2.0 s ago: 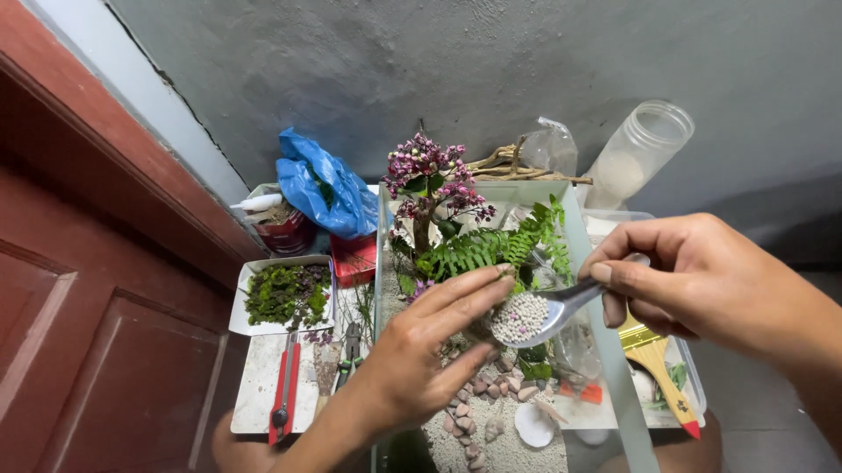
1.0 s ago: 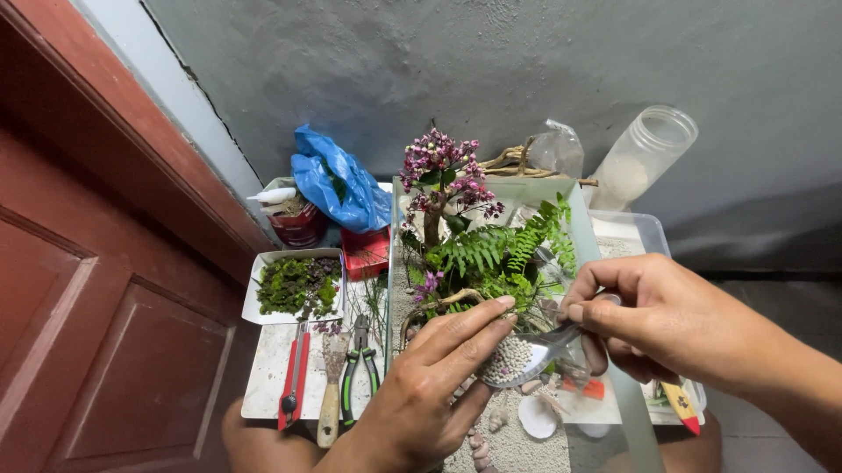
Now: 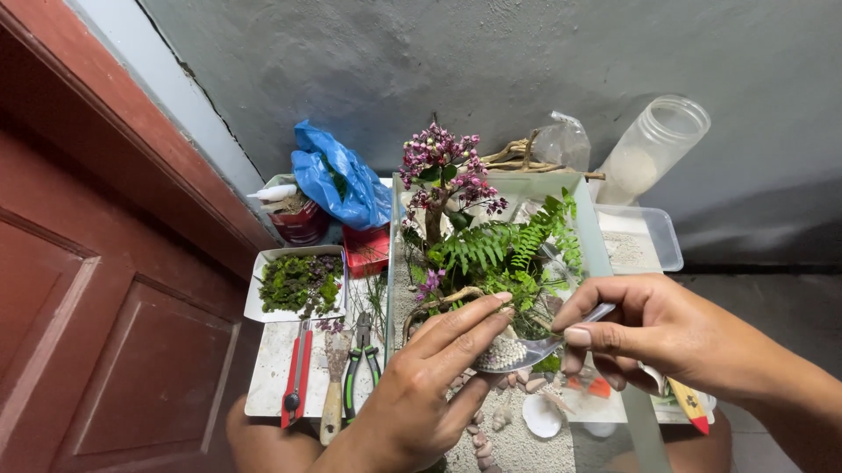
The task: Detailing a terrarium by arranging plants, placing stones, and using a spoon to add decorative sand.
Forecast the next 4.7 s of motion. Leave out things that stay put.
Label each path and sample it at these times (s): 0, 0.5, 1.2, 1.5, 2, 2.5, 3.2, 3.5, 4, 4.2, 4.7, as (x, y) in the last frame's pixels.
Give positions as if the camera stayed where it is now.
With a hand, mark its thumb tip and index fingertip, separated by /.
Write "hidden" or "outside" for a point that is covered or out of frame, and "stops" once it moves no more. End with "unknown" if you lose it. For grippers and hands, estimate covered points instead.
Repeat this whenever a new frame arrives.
metal spoon: (547, 346) (542, 348) (546, 345) (547, 355) (559, 351) (566, 351) (687, 305) (692, 239) (619, 238) (611, 245) (652, 232)
small round white pot: (497, 349) (497, 348) hidden hidden hidden hidden (480, 346) (487, 349) (482, 342) stops
left hand: (490, 375)/(508, 310) (496, 377)/(508, 311) (491, 378)/(506, 313) (483, 381)/(505, 311) (492, 376)/(505, 314) (498, 377)/(511, 332) (490, 385)/(518, 353) (492, 376)/(475, 354) (489, 371)/(463, 293) (487, 367)/(464, 285) (493, 369)/(469, 272)
right hand: (570, 329)/(555, 340) (567, 323)/(569, 350) (582, 318)/(579, 343) (579, 347)/(576, 371) (602, 343)/(598, 359) (611, 350)/(607, 363) (765, 284)/(740, 306) (724, 232)/(712, 237) (649, 231)/(629, 238) (632, 235)/(617, 238) (690, 233)/(672, 230)

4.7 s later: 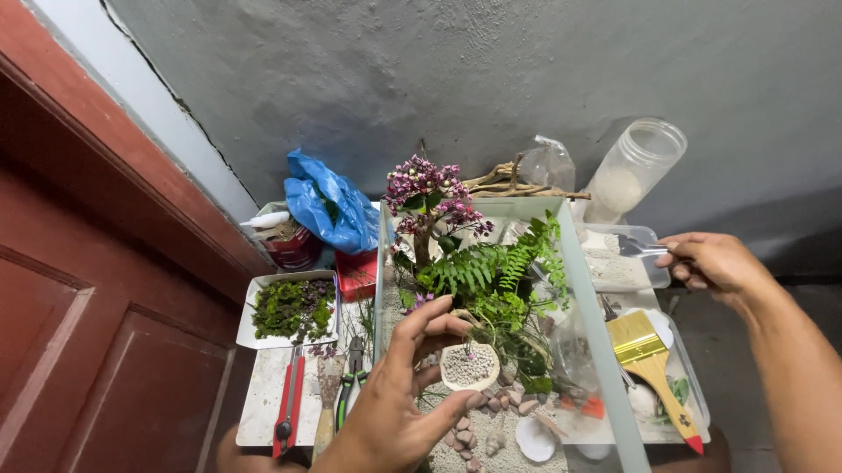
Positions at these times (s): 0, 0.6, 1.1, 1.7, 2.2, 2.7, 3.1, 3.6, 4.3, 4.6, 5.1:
metal spoon: (637, 250) (661, 232) (572, 324) (533, 327) (542, 328) (549, 315) (655, 229) (602, 247) (619, 252) (627, 259) (647, 243)
small round white pot: (470, 367) (471, 361) (473, 353) (473, 353) (477, 353) (477, 356) (475, 357) (474, 343) (471, 344) stops
left hand: (476, 395)/(451, 299) (480, 390)/(452, 284) (486, 382)/(453, 277) (493, 385)/(459, 282) (494, 385)/(462, 281) (495, 387)/(465, 286) (491, 386)/(467, 287) (482, 368)/(463, 280) (479, 369)/(460, 280) (483, 374)/(458, 281) (485, 380)/(464, 287)
right hand: (674, 250)/(656, 247) (705, 221)/(681, 225) (606, 294)/(584, 312) (560, 296)/(537, 324) (572, 296)/(554, 325) (582, 287)/(576, 317) (699, 214)/(679, 220) (625, 237)/(611, 243) (649, 244)/(640, 249) (660, 254)/(646, 258) (681, 234)/(672, 242)

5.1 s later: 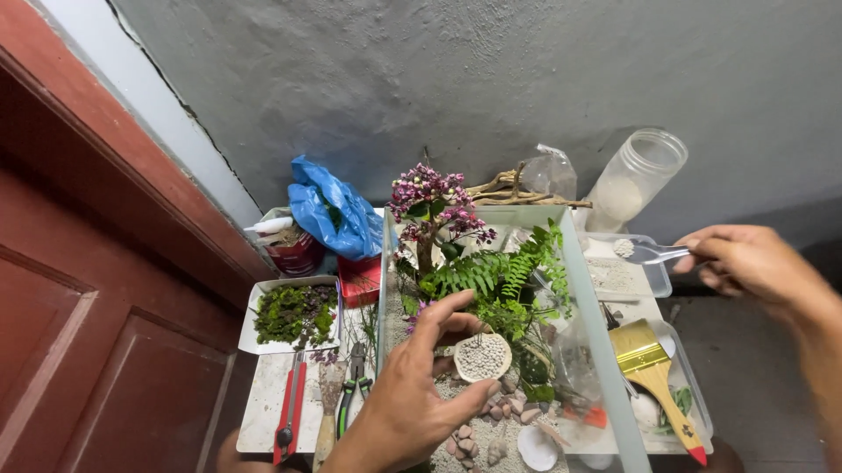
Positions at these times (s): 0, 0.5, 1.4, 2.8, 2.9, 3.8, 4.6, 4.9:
metal spoon: (654, 252) (596, 330) (560, 325) (549, 351) (548, 348) (550, 348) (539, 357) (624, 305)
right hand: (689, 244)/(680, 252) (638, 304)/(609, 318) (596, 299)/(584, 333) (589, 341)/(562, 344) (585, 341)/(557, 341) (609, 371)/(576, 336) (596, 375)/(565, 349) (694, 320)/(664, 298)

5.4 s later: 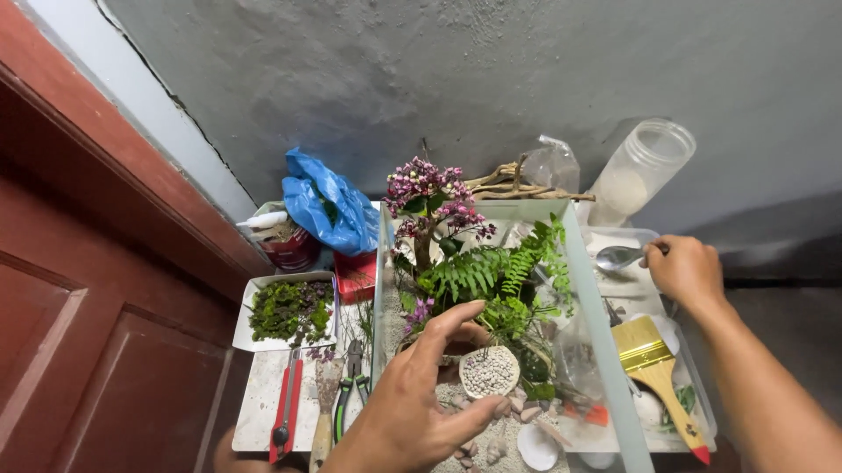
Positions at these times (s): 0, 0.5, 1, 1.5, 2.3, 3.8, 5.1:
metal spoon: (630, 255) (606, 261) (635, 255) (622, 300) (557, 331) (636, 271) (609, 295)
right hand: (652, 247)/(644, 258) (630, 251)/(616, 256) (667, 253)/(655, 255) (658, 272)/(649, 290) (590, 304)/(590, 323) (673, 266)/(657, 268) (516, 443)/(507, 347)

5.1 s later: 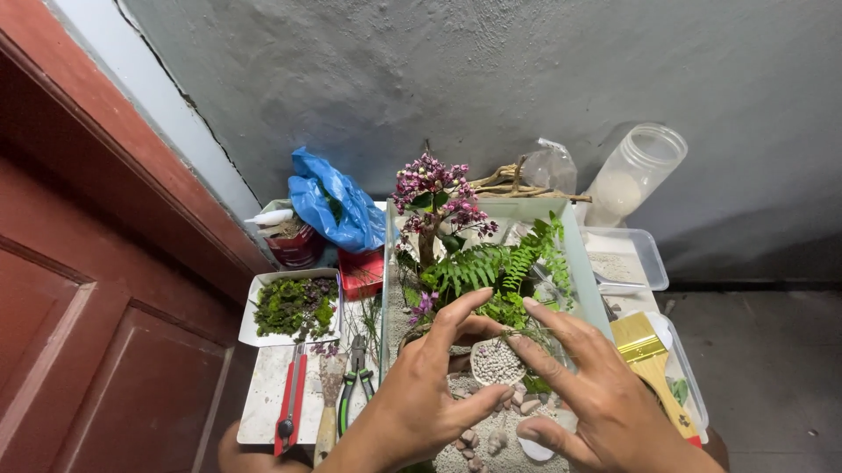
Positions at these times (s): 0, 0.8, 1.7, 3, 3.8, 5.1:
right hand: (521, 423)/(511, 333) (535, 408)/(502, 334) (503, 356)/(492, 343) (540, 469)/(504, 367) (543, 461)/(526, 343) (519, 402)/(522, 338)

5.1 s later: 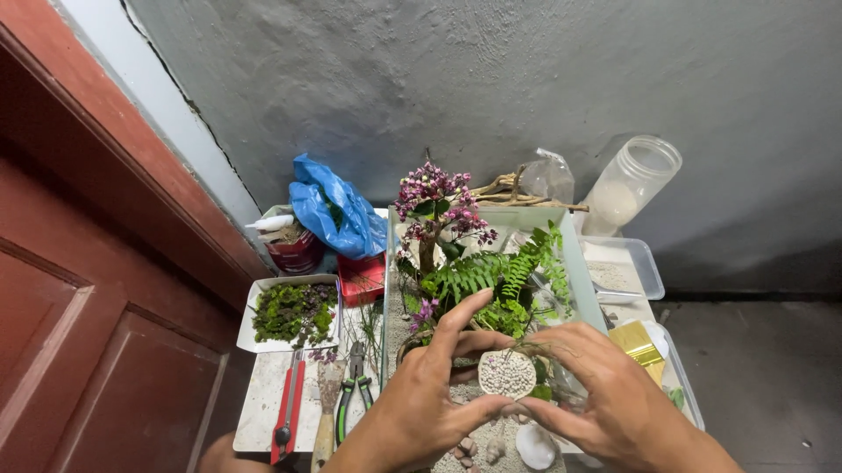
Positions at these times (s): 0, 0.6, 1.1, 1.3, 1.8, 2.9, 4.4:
small round white pot: (507, 374) (511, 378) (527, 378) (530, 380) (523, 379) (530, 361) (477, 311)
left hand: (515, 409)/(490, 290) (515, 413)/(495, 294) (526, 417)/(514, 317) (522, 418)/(513, 350) (520, 412)/(512, 352) (519, 394)/(498, 309) (442, 294)/(471, 275)
right hand: (518, 408)/(520, 344) (516, 413)/(505, 343) (534, 408)/(518, 348) (538, 412)/(521, 352) (533, 408)/(517, 348) (533, 391)/(520, 333) (485, 339)/(459, 287)

